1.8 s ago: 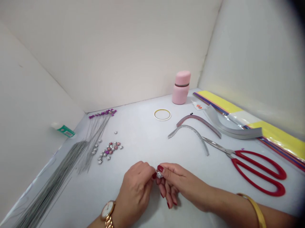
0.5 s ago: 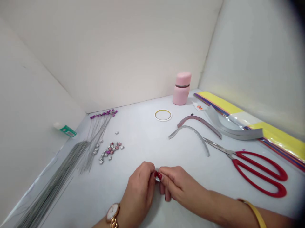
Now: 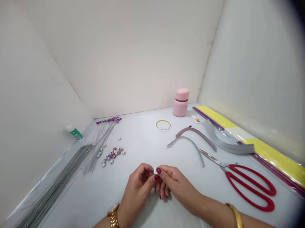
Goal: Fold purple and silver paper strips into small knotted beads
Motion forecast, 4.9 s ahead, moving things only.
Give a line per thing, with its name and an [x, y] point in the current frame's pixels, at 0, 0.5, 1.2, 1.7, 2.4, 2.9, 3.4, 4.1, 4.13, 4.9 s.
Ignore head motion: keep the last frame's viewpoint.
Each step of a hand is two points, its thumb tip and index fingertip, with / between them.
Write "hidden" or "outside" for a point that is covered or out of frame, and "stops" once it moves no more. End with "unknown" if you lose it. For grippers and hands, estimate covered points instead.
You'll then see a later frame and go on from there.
silver folded paper bead: [156, 174] [154, 175] [157, 178] [156, 181] [157, 182] [156, 180] stops
left hand: [155, 173]/[154, 175] [157, 175]/[157, 180] [157, 179]/[161, 184] [157, 183]/[156, 183] [158, 181]/[158, 189] [154, 177]/[156, 184] [152, 177]/[151, 172] [156, 182]/[156, 178] [156, 181]/[156, 179] [153, 179]/[152, 173]
right hand: [157, 167]/[157, 183] [157, 175]/[159, 185] [158, 170]/[160, 180] [157, 171]/[160, 182] [158, 177]/[160, 187] [161, 177]/[160, 186] [160, 174]/[159, 180] [156, 178]/[158, 185] stops

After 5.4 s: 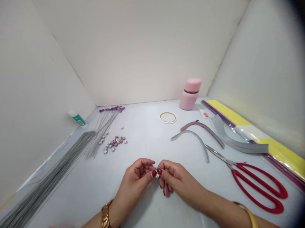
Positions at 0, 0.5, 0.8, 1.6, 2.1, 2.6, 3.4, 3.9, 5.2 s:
left hand: [156, 171]/[155, 165] [154, 173]/[158, 173] [154, 172]/[157, 176] [156, 169]/[154, 174] [157, 170]/[154, 174] [156, 169]/[153, 166] [157, 169]/[155, 176] [156, 168]/[156, 175] [156, 170]/[160, 170]

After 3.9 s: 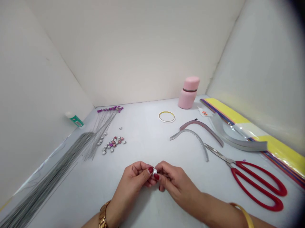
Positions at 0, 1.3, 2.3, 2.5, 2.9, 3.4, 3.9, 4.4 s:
silver folded paper bead: [155, 172] [155, 171] [155, 174] [155, 175] [156, 175] [156, 181] [157, 181] [157, 175]
right hand: [157, 175]/[156, 180] [156, 173]/[157, 179] [157, 170]/[159, 181] [157, 170]/[159, 184] [157, 172]/[160, 184] [156, 174]/[160, 189] [157, 170]/[159, 189] [157, 166]/[161, 184]

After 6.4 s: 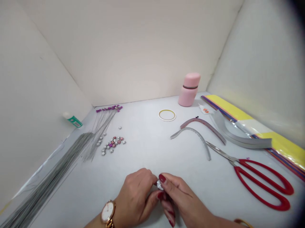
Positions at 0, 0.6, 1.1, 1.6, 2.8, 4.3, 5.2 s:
silver folded paper bead: [160, 185] [160, 186] [159, 180] [158, 180] [158, 179] [159, 176] [158, 172]
left hand: [158, 191]/[157, 192] [154, 185]/[156, 195] [154, 181]/[157, 194] [154, 179]/[162, 182] [156, 176]/[160, 183] [158, 175]/[159, 179] [157, 178]/[159, 173]
right hand: [159, 175]/[162, 196] [160, 175]/[163, 199] [160, 174]/[164, 195] [159, 175]/[163, 194] [159, 180]/[163, 192] [162, 177]/[162, 191] [160, 171]/[163, 188]

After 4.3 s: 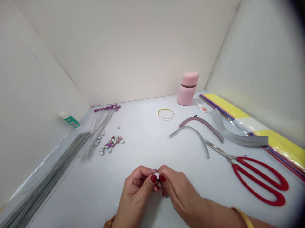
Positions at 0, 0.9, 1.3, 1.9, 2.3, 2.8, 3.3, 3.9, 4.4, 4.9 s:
left hand: [156, 174]/[157, 178] [156, 177]/[158, 172] [154, 176]/[158, 177] [158, 175]/[158, 179] [156, 177]/[157, 178] [156, 173]/[161, 173] [156, 179]/[161, 175] [158, 176]/[157, 180] [157, 180]/[154, 182] [155, 173]/[159, 174]
right hand: [161, 176]/[160, 190] [159, 170]/[162, 187] [160, 173]/[163, 191] [160, 175]/[162, 191] [160, 177]/[162, 188] [160, 169]/[160, 184] [162, 170]/[161, 186] [162, 174]/[161, 189] [162, 179]/[165, 193] [164, 169]/[158, 178]

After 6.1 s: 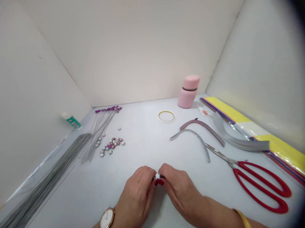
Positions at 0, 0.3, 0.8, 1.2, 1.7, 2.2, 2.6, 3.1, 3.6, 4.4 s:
silver folded paper bead: [158, 176] [158, 178] [159, 178] [157, 176] [157, 177] [158, 177] [158, 179] [157, 173] [159, 178] [161, 190]
left hand: [152, 180]/[156, 189] [152, 181]/[153, 193] [153, 181]/[154, 193] [154, 180]/[156, 189] [156, 182]/[157, 187] [155, 181]/[154, 193] [155, 181]/[155, 196] [153, 177]/[158, 176] [157, 178]/[157, 180] [157, 191]/[156, 204]
right hand: [162, 177]/[165, 187] [163, 178]/[165, 189] [164, 180]/[167, 192] [163, 174]/[161, 183] [162, 175]/[162, 184] [160, 179]/[161, 186] [161, 179]/[163, 192] [161, 166]/[161, 183] [162, 176]/[162, 189] [166, 188]/[166, 200]

